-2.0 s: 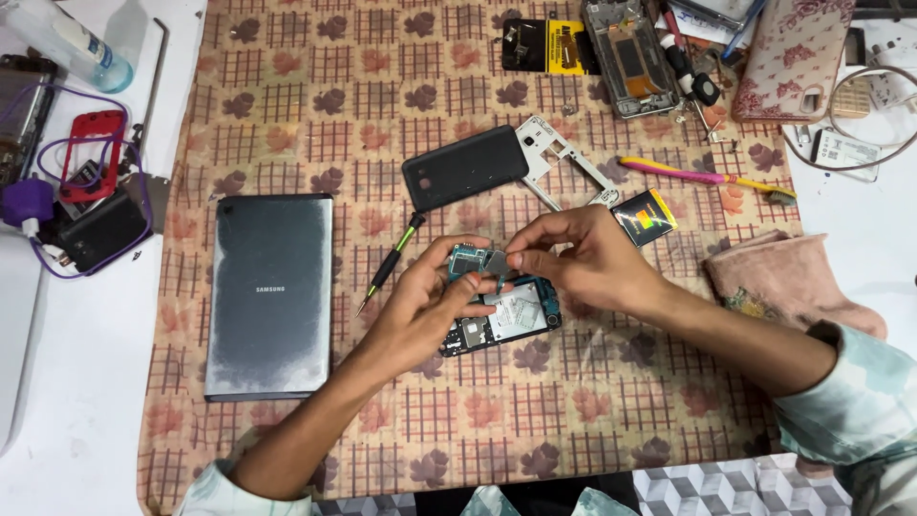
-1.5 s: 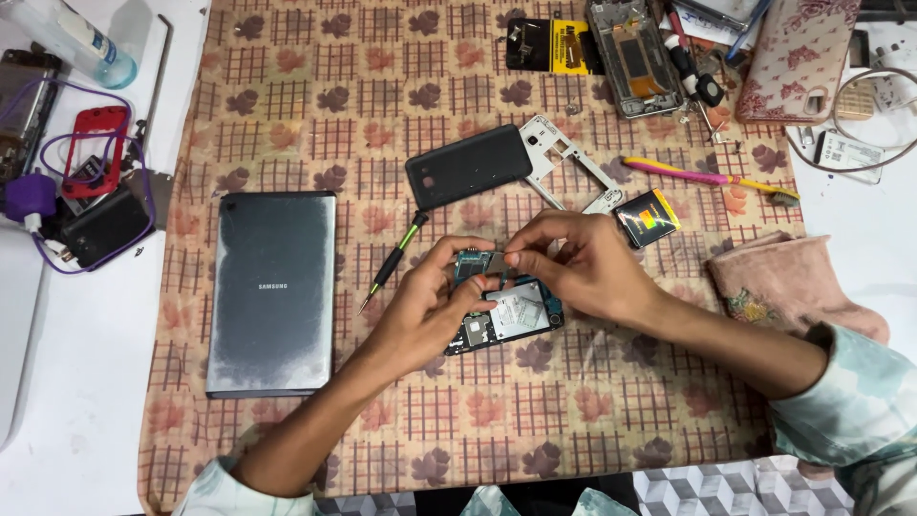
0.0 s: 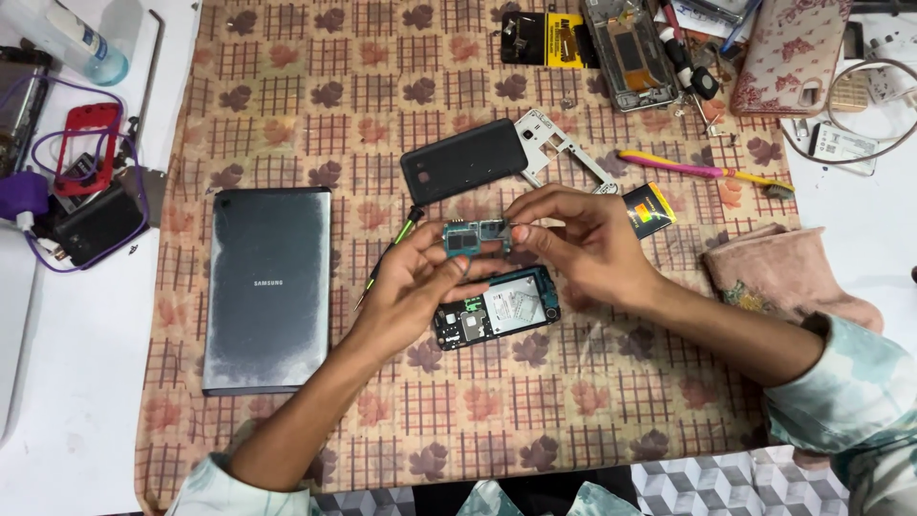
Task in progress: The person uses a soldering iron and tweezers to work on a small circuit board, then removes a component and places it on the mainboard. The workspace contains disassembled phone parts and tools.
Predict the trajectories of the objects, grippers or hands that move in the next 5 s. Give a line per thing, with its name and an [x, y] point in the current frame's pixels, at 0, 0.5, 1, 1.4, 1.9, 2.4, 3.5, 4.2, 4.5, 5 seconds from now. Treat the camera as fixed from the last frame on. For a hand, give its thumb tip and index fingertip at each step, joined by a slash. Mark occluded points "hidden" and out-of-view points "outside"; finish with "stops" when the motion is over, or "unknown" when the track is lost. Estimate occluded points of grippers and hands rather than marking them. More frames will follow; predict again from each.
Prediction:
teal circuit board: [477, 238] [478, 252] [481, 247] [484, 251] [488, 252] [489, 253] [498, 251] [506, 265] stops
small square metal shield: [513, 226] [505, 231] [492, 257] [488, 267] [492, 268] [494, 272] [488, 263] [491, 269] stops
left hand: [458, 259]/[472, 227] [446, 267]/[469, 254] [470, 273]/[478, 214] [479, 278]/[482, 218] [480, 283]/[483, 223] [482, 284]/[483, 225] [480, 273]/[476, 224] [489, 281]/[498, 260] [486, 284]/[486, 265] [483, 281]/[483, 265]
right hand: [523, 238]/[511, 229] [519, 244]/[511, 239] [512, 264]/[502, 241] [508, 266]/[502, 255] [508, 266]/[501, 254] [508, 269]/[499, 260] [505, 268]/[501, 223] [511, 273]/[515, 251] [506, 284]/[504, 266] [512, 282]/[502, 269]

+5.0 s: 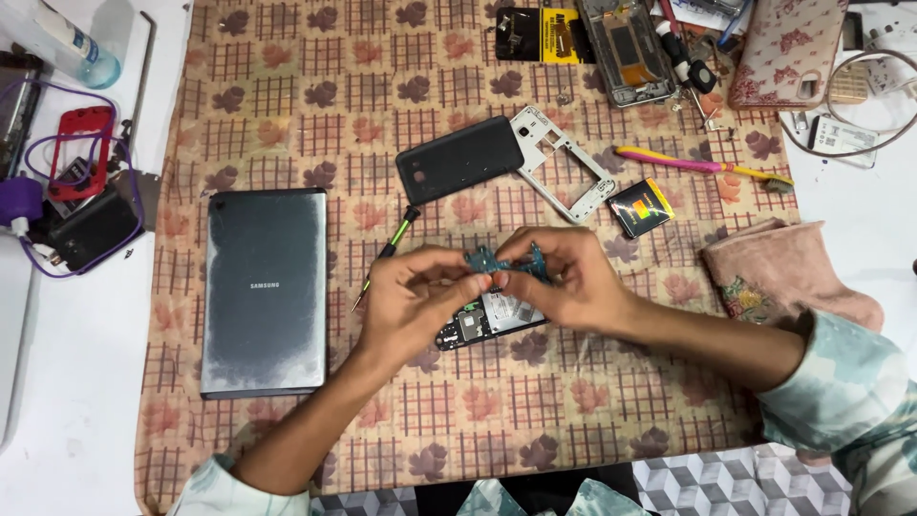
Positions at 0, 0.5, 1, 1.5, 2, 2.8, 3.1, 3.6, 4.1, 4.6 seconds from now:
teal circuit board: [506, 265] [499, 256] [491, 260] [489, 271] [492, 286] [476, 320] [477, 308] [467, 313] [457, 322] [461, 319]
small square metal shield: [489, 272] [488, 270] [487, 263] hidden hidden [476, 337] [491, 319] [477, 321] [473, 338] [473, 331]
left hand: [479, 284]/[479, 267] [473, 274]/[474, 256] [460, 258]/[462, 252] [475, 292]/[474, 280] [476, 288]/[479, 284] [432, 255]/[446, 235] [461, 305]/[471, 279] [446, 294]/[454, 286] [434, 278]/[433, 262] [453, 324]/[449, 281]
right hand: [508, 284]/[498, 272] [509, 271]/[498, 224] [506, 273]/[502, 261] [513, 283]/[511, 275] [519, 280]/[505, 273] [497, 328]/[498, 323] [508, 305]/[496, 300] [487, 338]/[470, 282] [482, 358]/[475, 299] [489, 347]/[474, 298]

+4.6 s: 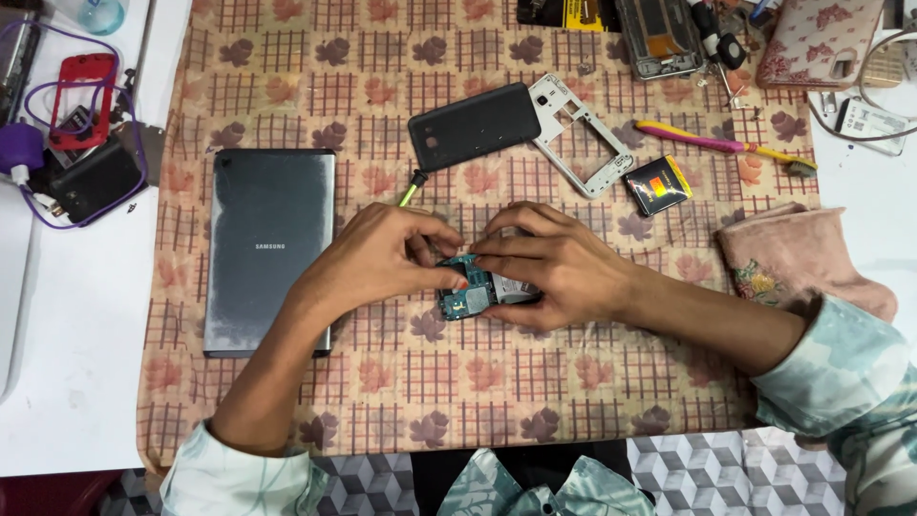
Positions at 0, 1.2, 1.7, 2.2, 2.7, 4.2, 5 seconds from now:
teal circuit board: [466, 287] [464, 285] [464, 282] [466, 278] [469, 279] [501, 273] [503, 211]
silver metal shield plate: hidden hidden hidden [525, 274] [526, 274] [533, 242] [514, 213]
left hand: [457, 292]/[455, 248] [449, 319]/[451, 252] [461, 313]/[453, 255] [475, 317]/[459, 251] [477, 302]/[460, 247] [481, 302]/[475, 299] [487, 234]/[496, 212]
right hand: [492, 317]/[480, 266] [500, 316]/[484, 282] [523, 268]/[491, 273] [551, 285]/[527, 269] [546, 282]/[534, 280] [552, 227]/[532, 221] [533, 211]/[522, 207]

